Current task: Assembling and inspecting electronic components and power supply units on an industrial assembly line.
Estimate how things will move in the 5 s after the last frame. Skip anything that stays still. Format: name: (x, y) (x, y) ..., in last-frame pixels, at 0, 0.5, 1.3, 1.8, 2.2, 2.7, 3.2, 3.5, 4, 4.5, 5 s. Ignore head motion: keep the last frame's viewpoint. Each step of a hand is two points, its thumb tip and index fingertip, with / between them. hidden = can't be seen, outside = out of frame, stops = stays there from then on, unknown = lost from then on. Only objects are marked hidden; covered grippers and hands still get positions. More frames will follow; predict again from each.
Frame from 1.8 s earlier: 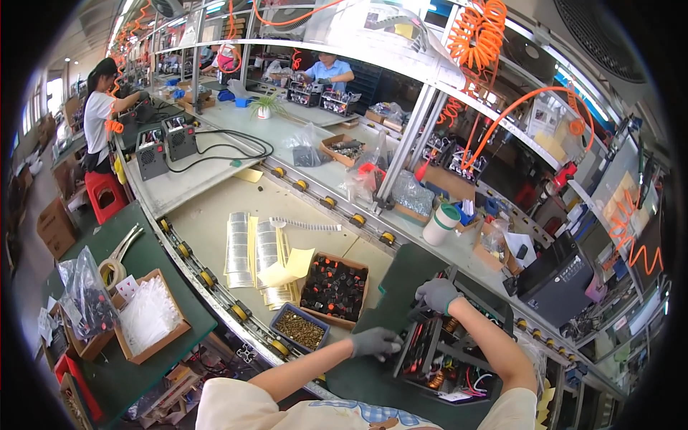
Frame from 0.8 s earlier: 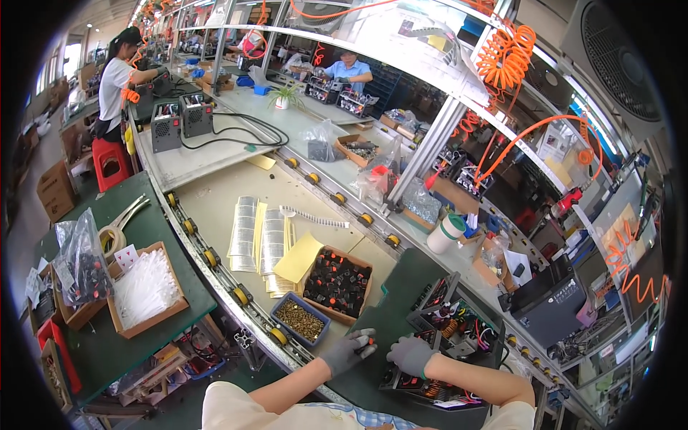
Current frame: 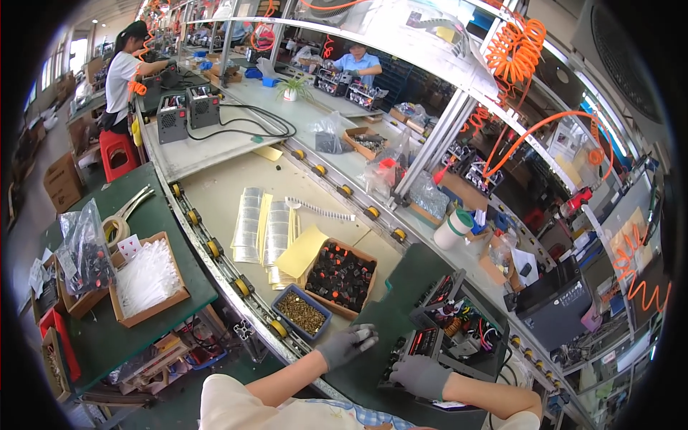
open black power supply unit: (462, 317) (462, 317) (456, 327) (453, 318) (453, 321) (460, 330) stops
black knob with orange cap: hidden hidden (415, 291) hidden hidden hidden hidden (428, 318) stops
left hand: (365, 331)/(371, 327) (382, 308)/(388, 303) (412, 288)/(417, 284) (412, 284)/(417, 287) (410, 285)/(416, 282) (414, 285)/(420, 282) (426, 299)/(431, 300) (425, 310)/(430, 311) stops
right hand: (403, 380)/(400, 379) (403, 371)/(402, 362) (511, 331)/(512, 328) (467, 301)/(473, 291) (458, 309)/(458, 298) (518, 313)/(520, 310) (511, 321)/(512, 319) stops

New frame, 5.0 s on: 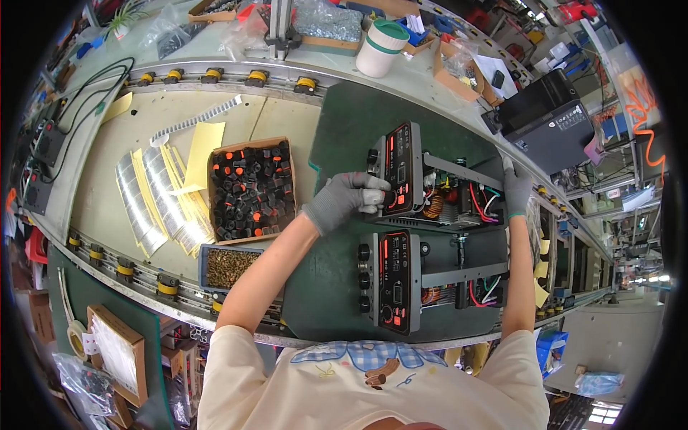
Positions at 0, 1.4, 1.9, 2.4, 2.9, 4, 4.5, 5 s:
open black power supply unit: (443, 183) (428, 166) (428, 164) (432, 159) (440, 166) (437, 166) (433, 161) (423, 169)
black knob with orange cap: hidden hidden (360, 261) (364, 294) (376, 307) (386, 311) (384, 308) (379, 310)
left hand: (380, 193)/(386, 186) (321, 248)/(346, 227) (347, 260)/(358, 226) (355, 285)/(360, 257) (367, 296)/(378, 284) (378, 304)/(381, 290) (376, 304)/(380, 292) (371, 299)/(368, 271)
right hand: (506, 160)/(509, 160) (495, 149)/(495, 149) (496, 151)/(495, 148) (500, 146)/(499, 144) (503, 151)/(504, 151) (505, 155)/(504, 154) (502, 152)/(501, 152) (492, 147)/(491, 149)

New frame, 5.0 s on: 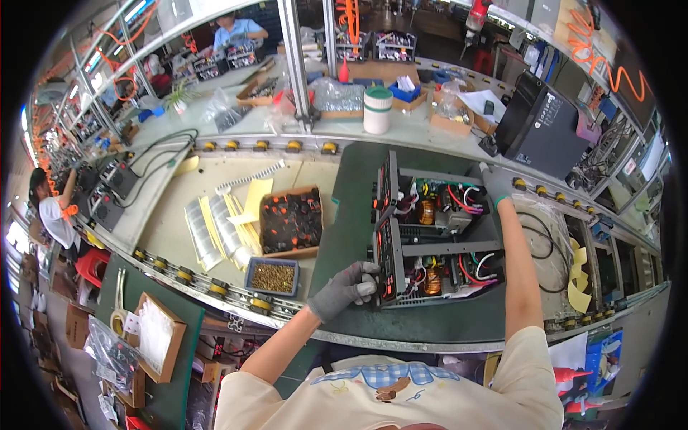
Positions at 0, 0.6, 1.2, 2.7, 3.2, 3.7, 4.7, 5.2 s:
open black power supply unit: (432, 201) (430, 209) (440, 179) (422, 185) (429, 186) (427, 191) (426, 199) (425, 202)
red squeeze glue bottle: hidden hidden hidden (594, 168) (554, 109) (525, 113) (419, 131) (410, 131)
left hand: (373, 282)/(376, 269) (399, 190)/(405, 182) (408, 201)/(414, 193) (392, 225)/(376, 187) (391, 225)/(375, 191) (386, 228)/(370, 194) unknown
right hand: (482, 165)/(486, 168) (473, 179)/(479, 188) (560, 229)/(579, 216) (609, 170)/(600, 159) (562, 115)/(560, 108) (544, 106)/(538, 100) (416, 127)/(424, 114) (407, 129)/(412, 114)

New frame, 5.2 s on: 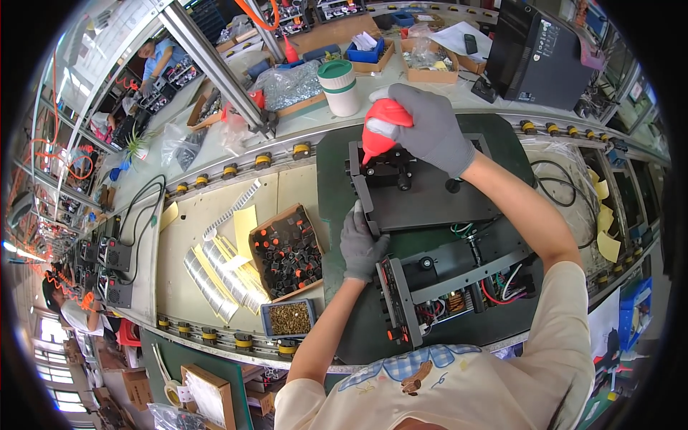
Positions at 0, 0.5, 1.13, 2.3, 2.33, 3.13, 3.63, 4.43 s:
open black power supply unit: (426, 188) (426, 187) (417, 182) (414, 183) (414, 183) (406, 191) (409, 184) (410, 184)
red squeeze glue bottle: (383, 127) (386, 123) (524, 163) (487, 149) (487, 149) (410, 143) (368, 155) (376, 159)
left hand: (384, 235)/(357, 202) (385, 234)/(356, 199) (381, 202)/(361, 193) (466, 198)/(453, 158) (466, 201)/(453, 156) (372, 208)/(369, 195) (377, 223)/(349, 204) (376, 215)/(357, 201)
right hand: (378, 126)/(378, 99) (384, 118)/(385, 95) (528, 167)/(542, 146) (479, 151)/(501, 135) (478, 151)/(502, 135) (395, 150)/(421, 123) (363, 167)/(369, 139) (372, 169)/(376, 145)

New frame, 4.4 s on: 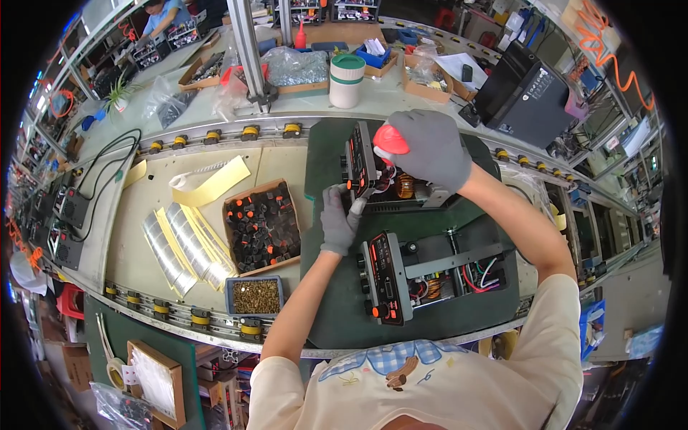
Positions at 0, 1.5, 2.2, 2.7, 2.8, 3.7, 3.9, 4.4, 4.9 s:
open black power supply unit: (400, 177) (398, 155) (408, 145) stops
red squeeze glue bottle: (390, 141) (439, 140) (387, 154) (405, 157) (403, 155) (413, 148) (413, 149) (419, 140) (416, 145)
left hand: (364, 200)/(344, 186) (350, 148)/(337, 153) stops
right hand: (384, 149)/(394, 128) (428, 147)/(440, 127) (384, 161)/(390, 143) (398, 165)/(413, 142) (396, 165)/(412, 142) (405, 157)/(421, 133) (406, 157)/(421, 135) (415, 149)/(431, 127) (411, 153)/(427, 132)

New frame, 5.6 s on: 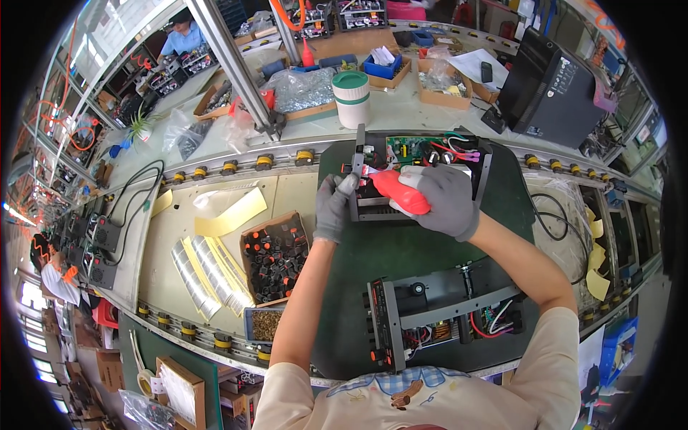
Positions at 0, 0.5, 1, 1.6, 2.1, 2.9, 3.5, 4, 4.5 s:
open black power supply unit: (417, 172) (420, 173) (410, 201) stops
open black power supply unit: (443, 315) (443, 315) (443, 315) (443, 315) (449, 318) (451, 372) (437, 385) (455, 362) (458, 337)
red squeeze glue bottle: (399, 190) (404, 181) (433, 199) (420, 194) (418, 184) (524, 329) (453, 370) (561, 343) (553, 337)
left hand: (355, 177)/(344, 187) (356, 180)/(344, 190) (354, 225)/(347, 212) (363, 262)/(340, 242) (415, 341)/(371, 285) (418, 412)/(387, 379) (413, 415)/(399, 388) (413, 383)/(371, 343) (404, 338)/(373, 302)
right hand: (404, 202)/(402, 175) (398, 192)/(412, 169) (423, 205)/(443, 179) (414, 198)/(430, 176) (409, 191)/(427, 167) (542, 334)/(552, 287) (437, 379)/(456, 360) (585, 363)/(603, 307) (557, 341)/(580, 324)

